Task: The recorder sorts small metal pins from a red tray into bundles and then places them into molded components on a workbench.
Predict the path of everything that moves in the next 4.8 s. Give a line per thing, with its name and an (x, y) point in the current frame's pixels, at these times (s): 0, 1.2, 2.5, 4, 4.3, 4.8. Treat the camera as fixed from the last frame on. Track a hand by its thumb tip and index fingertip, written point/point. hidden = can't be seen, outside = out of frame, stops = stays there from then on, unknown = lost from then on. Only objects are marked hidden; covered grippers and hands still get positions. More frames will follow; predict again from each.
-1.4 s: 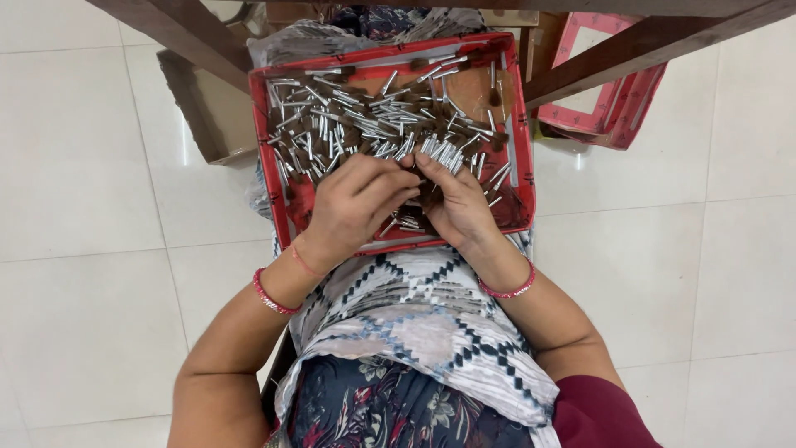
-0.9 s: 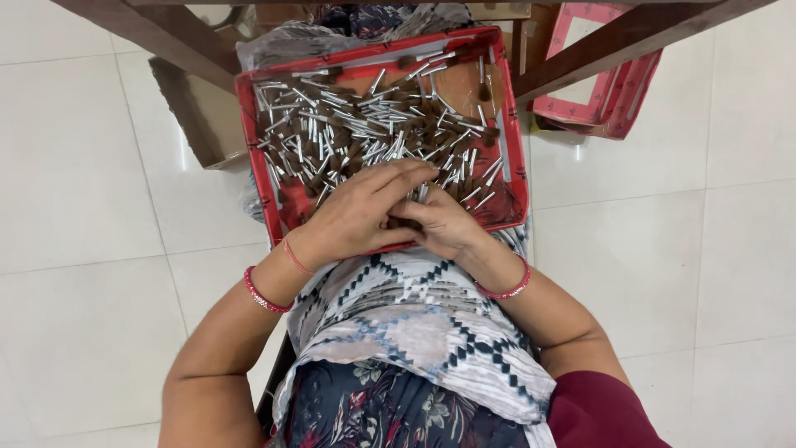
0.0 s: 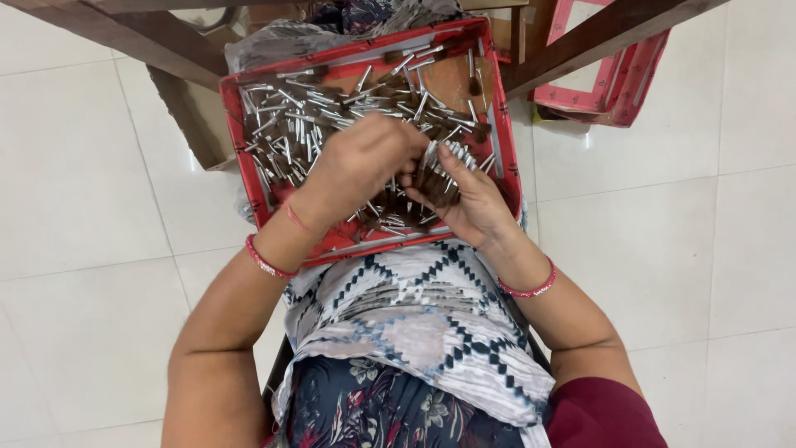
bundle of metal pins with brown bristles: (445, 169) (426, 178) (419, 179) (448, 161) (427, 175) (408, 228)
left hand: (409, 155)/(414, 142) (419, 212)/(419, 122) (382, 186)/(372, 173) (390, 195)/(383, 183) (390, 195)/(383, 178) (411, 255)/(415, 194)
right hand: (446, 151)/(424, 155) (409, 184)/(401, 171) (409, 179)/(403, 168) (439, 147)/(428, 141) (417, 171)/(408, 162) (398, 220)/(392, 200)

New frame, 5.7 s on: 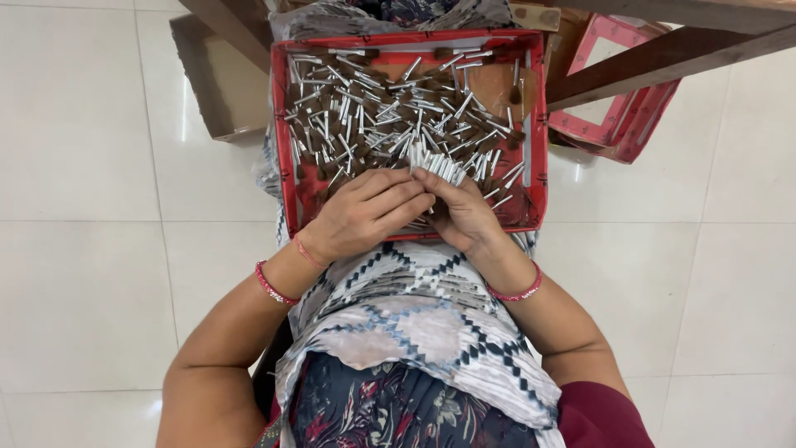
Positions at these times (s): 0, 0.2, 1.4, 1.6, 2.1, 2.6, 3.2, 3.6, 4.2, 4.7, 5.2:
bundle of metal pins with brown bristles: (435, 174) (439, 178) (433, 197) (438, 191) (440, 183) (461, 167) (439, 180) (469, 158) (437, 179) (434, 193) (424, 167)
left hand: (408, 214)/(427, 195) (425, 208)/(420, 155) (411, 212)/(414, 150) (355, 133)/(339, 120) (378, 161)/(371, 150) (409, 186)/(404, 169) (426, 199)/(428, 120) (444, 211)/(431, 141) (432, 211)/(434, 132) (377, 174)/(382, 140) (358, 148)/(353, 137)
right hand: (427, 174)/(420, 168) (425, 180)/(419, 166) (417, 204)/(411, 191) (422, 190)/(416, 181) (425, 180)/(421, 167) (447, 161)/(435, 156) (423, 185)/(416, 172) (461, 146)/(450, 139) (422, 187)/(414, 169) (419, 199)/(411, 189) (410, 167)/(406, 157)

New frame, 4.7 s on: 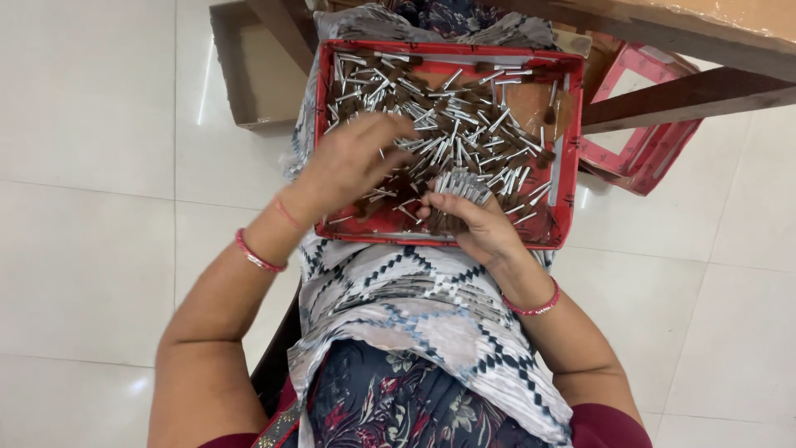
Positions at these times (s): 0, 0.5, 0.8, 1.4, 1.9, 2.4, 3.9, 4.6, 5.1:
bundle of metal pins with brown bristles: (456, 197) (451, 169) (464, 169) (450, 170) (462, 172) (454, 199) (502, 161) (498, 171) (505, 160)
left hand: (406, 171)/(416, 137) (391, 142)/(388, 130) (381, 139)/(365, 128) (416, 167)/(410, 151) (429, 185)/(438, 167) (451, 230)/(477, 172) (421, 153)/(416, 135) (408, 163)/(399, 150) (431, 175)/(432, 161)
right hand: (441, 200)/(434, 190) (438, 167)/(433, 157) (451, 161)/(442, 155) (438, 169)/(432, 157) (452, 166)/(440, 164) (434, 200)/(430, 173) (484, 156)/(481, 146) (475, 172)/(476, 159) (485, 156)/(474, 147)

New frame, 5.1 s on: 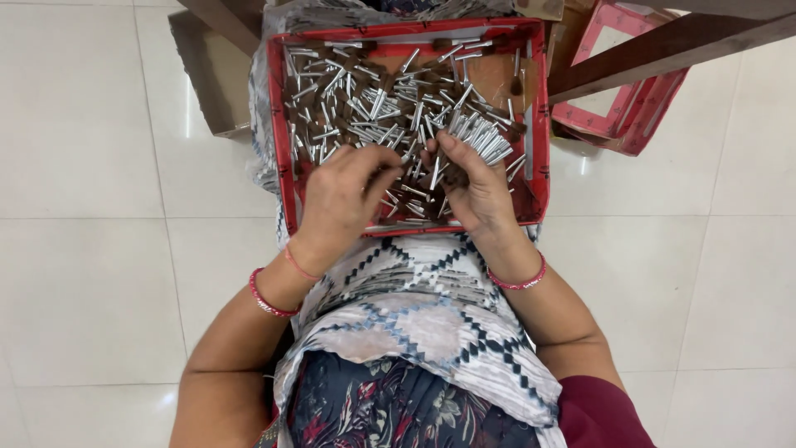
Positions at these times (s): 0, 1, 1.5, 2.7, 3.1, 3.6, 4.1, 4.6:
bundle of metal pins with brown bristles: (474, 147) (468, 140) (471, 135) (448, 163) (436, 179) (433, 209) (444, 163) (432, 165)
left hand: (396, 173)/(394, 159) (409, 167)/(409, 150) (439, 188)/(433, 161) (418, 172)/(425, 94) (427, 215)/(459, 135) (436, 235)/(455, 190) (352, 146)/(352, 134) (350, 123)/(329, 104)
right hand: (453, 145)/(441, 137) (445, 144)/(441, 133) (458, 134)/(445, 129) (429, 181)/(423, 158) (418, 185)/(411, 162) (417, 213)/(411, 175) (426, 166)/(427, 152) (416, 167)/(415, 154)

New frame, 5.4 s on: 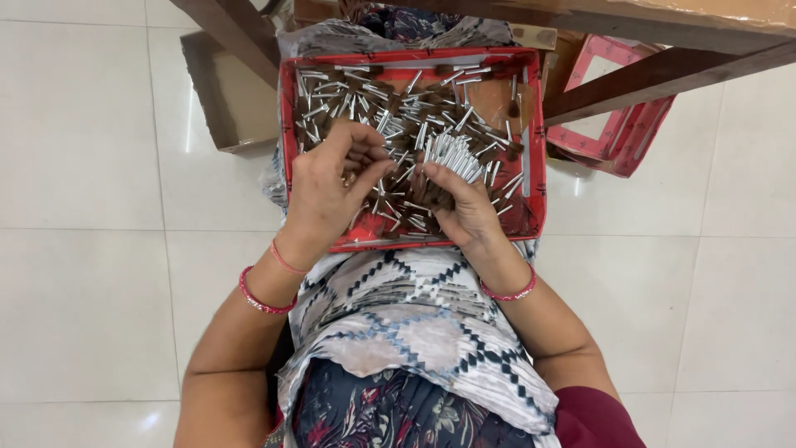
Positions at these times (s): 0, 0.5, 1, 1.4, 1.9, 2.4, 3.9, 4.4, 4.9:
bundle of metal pins with brown bristles: (446, 165) (438, 170) (433, 213) (456, 173) (472, 163) (458, 173) (491, 166) (480, 154) (472, 155)
left hand: (392, 164)/(379, 142) (431, 221)/(436, 117) (431, 235)/(459, 189) (393, 117)/(385, 94) (410, 153)/(413, 129) (411, 156)/(418, 139) (426, 117)/(429, 94) (428, 165)/(428, 145) (438, 161)/(444, 148)
right hand: (432, 172)/(427, 159) (422, 183)/(419, 159) (420, 216)/(416, 180) (442, 177)/(436, 167) (457, 165)/(452, 158) (451, 169)/(443, 161) (471, 164)/(471, 153) (457, 152)/(458, 141) (461, 155)/(450, 149)

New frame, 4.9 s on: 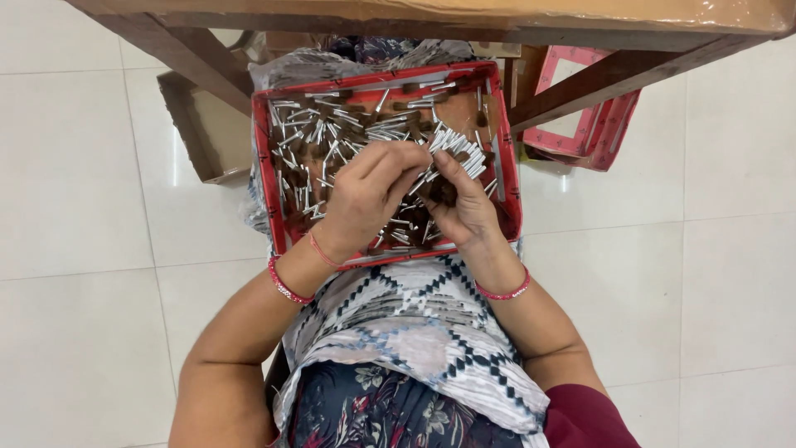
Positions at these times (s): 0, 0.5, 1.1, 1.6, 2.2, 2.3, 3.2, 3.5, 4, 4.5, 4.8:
bundle of metal pins with brown bristles: (454, 159) (459, 152) (452, 148) (432, 165) (425, 190) (423, 192) (421, 212) (416, 197) (417, 172) (414, 159) (412, 168)
left hand: (417, 167)/(420, 154) (414, 186)/(412, 168) (430, 173)/(429, 149) (411, 157)/(414, 139) (427, 227)/(444, 153) (428, 230)/(453, 150) (421, 235)/(444, 187) (387, 205)/(388, 154) (306, 135)/(305, 125) (376, 184)/(370, 170) (361, 165)/(372, 152)
right hand: (443, 160)/(433, 156) (447, 155)/(439, 144) (439, 158)/(435, 147) (414, 180)/(414, 156) (406, 202)/(402, 170) (404, 205)/(397, 169) (408, 222)/(396, 186) (404, 212)/(395, 191) (400, 179)/(398, 166) (401, 163)/(395, 159) (398, 178)/(392, 161)

